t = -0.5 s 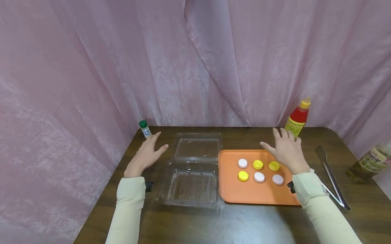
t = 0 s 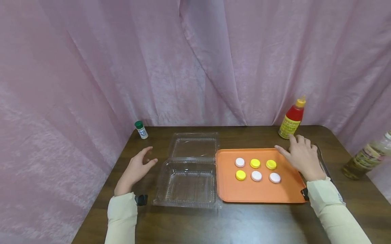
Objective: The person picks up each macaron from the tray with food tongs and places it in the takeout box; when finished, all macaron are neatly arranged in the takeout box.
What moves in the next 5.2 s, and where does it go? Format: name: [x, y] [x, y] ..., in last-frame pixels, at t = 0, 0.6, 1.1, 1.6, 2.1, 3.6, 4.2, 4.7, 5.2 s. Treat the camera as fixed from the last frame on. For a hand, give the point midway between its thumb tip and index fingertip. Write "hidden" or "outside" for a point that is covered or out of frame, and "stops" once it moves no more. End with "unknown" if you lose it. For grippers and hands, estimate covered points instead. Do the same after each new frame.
metal food tongs: [325, 173] [325, 173] [325, 173] [325, 173] [317, 175] [317, 171] [307, 172] [303, 173] [303, 172]
left hand: [153, 153] [152, 166] [155, 172] [157, 177] stops
right hand: [280, 141] [302, 156] [310, 165] [312, 169] [315, 172] [307, 169] [297, 172] [295, 175] [294, 173]

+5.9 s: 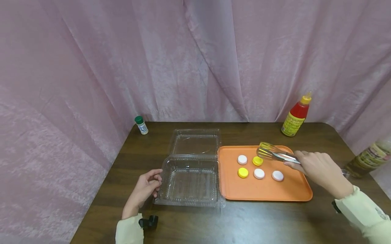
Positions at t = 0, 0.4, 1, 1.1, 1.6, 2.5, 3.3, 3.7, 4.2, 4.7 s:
metal food tongs: [304, 161] [296, 158] [283, 156] [279, 156] [262, 154] [229, 160] [211, 164] [208, 166] [208, 166] [212, 164]
yellow macaron: [264, 149] [258, 149] [246, 149] [243, 149] [227, 150] [197, 158] [182, 167] [182, 171] [182, 173] [181, 177]
right hand: [290, 164] [283, 161] [272, 161] [268, 160] [254, 160] [222, 165] [205, 169] [201, 171] [201, 172] [206, 169]

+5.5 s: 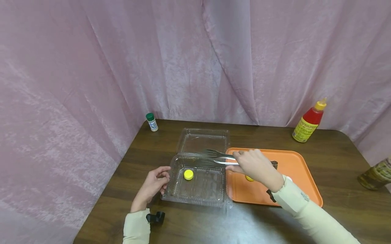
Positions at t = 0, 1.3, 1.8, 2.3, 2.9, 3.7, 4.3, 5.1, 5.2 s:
metal food tongs: [239, 161] [280, 165] [294, 170] [302, 174] [305, 176] [302, 176] [298, 171] [276, 166] [273, 166]
yellow macaron: [267, 164] [267, 164] [267, 164] [267, 164] [267, 164] [267, 163] [262, 158] [242, 154] [239, 155]
right hand: [233, 166] [269, 169] [282, 173] [291, 176] [294, 177] [291, 177] [287, 174] [267, 171] [265, 170]

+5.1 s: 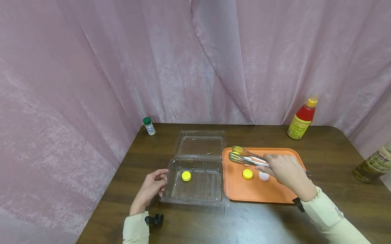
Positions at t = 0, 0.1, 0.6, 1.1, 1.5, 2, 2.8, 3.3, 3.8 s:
metal food tongs: [270, 163] [267, 163] [253, 165] [240, 167] [232, 169] [228, 170] [227, 170] [232, 168] [244, 163]
yellow macaron: [236, 153] [233, 154] [220, 158] [208, 163] [201, 167] [199, 173] [200, 176] stops
right hand: [262, 168] [259, 168] [243, 169] [232, 172] [225, 174] [221, 175] [220, 176] [225, 173] [236, 168]

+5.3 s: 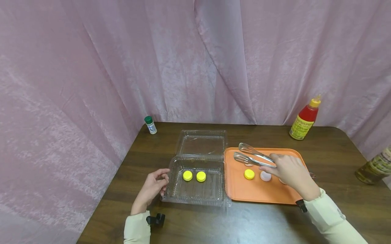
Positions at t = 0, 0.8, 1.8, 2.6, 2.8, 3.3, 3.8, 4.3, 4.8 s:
metal food tongs: [276, 163] [284, 167] [283, 168] [280, 165] [278, 165] [273, 163] [266, 164] [256, 167] [250, 169]
pale pink macaron: [249, 163] [249, 163] [249, 161] [247, 157] [244, 156] [238, 155] [231, 156] [222, 162] [216, 169]
right hand: [266, 168] [274, 170] [272, 172] [270, 170] [269, 170] [263, 169] [257, 170] [246, 171] [241, 174]

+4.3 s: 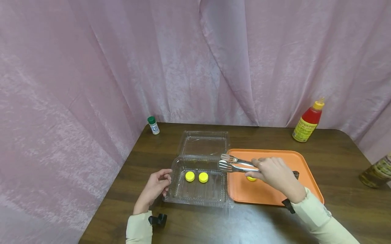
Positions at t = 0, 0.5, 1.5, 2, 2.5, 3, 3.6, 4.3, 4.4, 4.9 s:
metal food tongs: [259, 168] [252, 171] [242, 169] [245, 169] [257, 167] [274, 168] [297, 175] [321, 191] [324, 193] [336, 202]
pale pink macaron: [224, 163] [219, 170] [214, 176] stops
right hand: [248, 173] [244, 175] [235, 177] [236, 177] [247, 172] [263, 172] [282, 177] [304, 191] [307, 193] [316, 198]

